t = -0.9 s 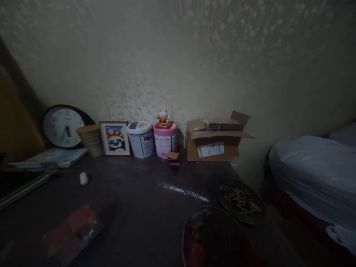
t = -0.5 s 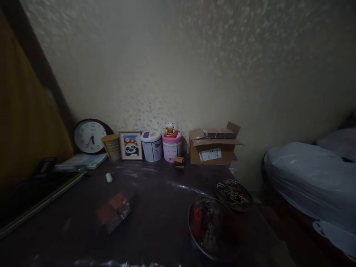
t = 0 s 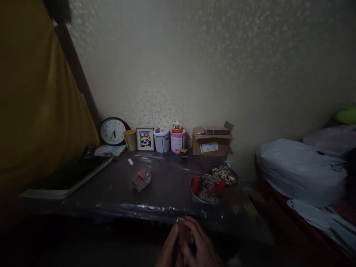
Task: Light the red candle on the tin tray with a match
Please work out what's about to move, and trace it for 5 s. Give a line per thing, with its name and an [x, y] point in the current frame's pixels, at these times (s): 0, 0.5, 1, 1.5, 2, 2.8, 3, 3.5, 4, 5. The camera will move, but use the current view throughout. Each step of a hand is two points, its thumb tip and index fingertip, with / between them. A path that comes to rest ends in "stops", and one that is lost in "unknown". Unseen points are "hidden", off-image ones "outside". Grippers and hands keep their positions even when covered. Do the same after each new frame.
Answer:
small brown matchbox: [184, 233] [189, 242] [188, 241] [185, 247] [186, 250] [185, 242] [187, 246] [183, 240] [180, 238] [186, 229]
right hand: [185, 241]/[181, 223] [193, 225]/[191, 229] [194, 224]/[193, 230] [194, 233]/[187, 234] [195, 238]/[193, 245] [198, 233]/[193, 237] [196, 237]/[190, 241] [196, 224]/[196, 224] [183, 250]/[180, 232] [198, 220]/[194, 217]

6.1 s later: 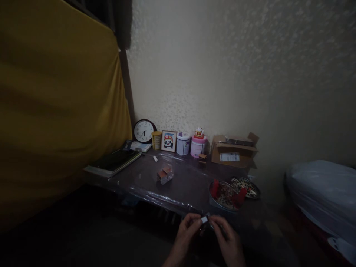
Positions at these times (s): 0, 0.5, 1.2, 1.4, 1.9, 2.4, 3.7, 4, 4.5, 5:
small brown matchbox: [204, 222] [203, 221] [204, 221] [206, 220] [198, 221] [182, 228] stops
wooden matchstick: [209, 220] [209, 219] [212, 218] [214, 219] [227, 211] [237, 205] [223, 183] stops
left hand: [200, 220]/[200, 219] [200, 220]/[200, 218] [201, 219]/[201, 218] [202, 220]/[202, 218] [196, 221]/[197, 219] [180, 225]/[183, 223] [180, 226]/[182, 227] stops
right hand: [212, 223]/[210, 220] [212, 223]/[209, 221] [221, 223]/[216, 219] [222, 225]/[216, 222] [233, 217]/[229, 214] [244, 209]/[240, 207] [229, 186]/[228, 186] [227, 184]/[225, 184] stops

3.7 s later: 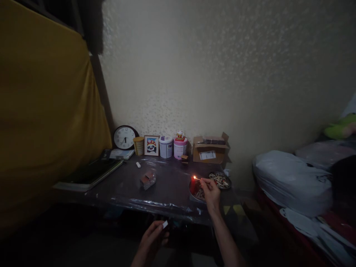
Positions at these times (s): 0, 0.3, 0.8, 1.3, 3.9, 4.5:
small brown matchbox: [164, 226] [164, 226] [165, 226] [165, 227] [175, 229] [179, 234]
left hand: [162, 224]/[164, 225] [161, 224]/[164, 225] [161, 224]/[164, 225] [162, 224]/[164, 225] [174, 227]/[176, 226] [176, 230]/[177, 225]
right hand: [202, 181]/[202, 181] [201, 179]/[200, 179] [199, 179]/[200, 179] [200, 179]/[200, 179] [196, 208]/[195, 215] [179, 240]/[177, 233]

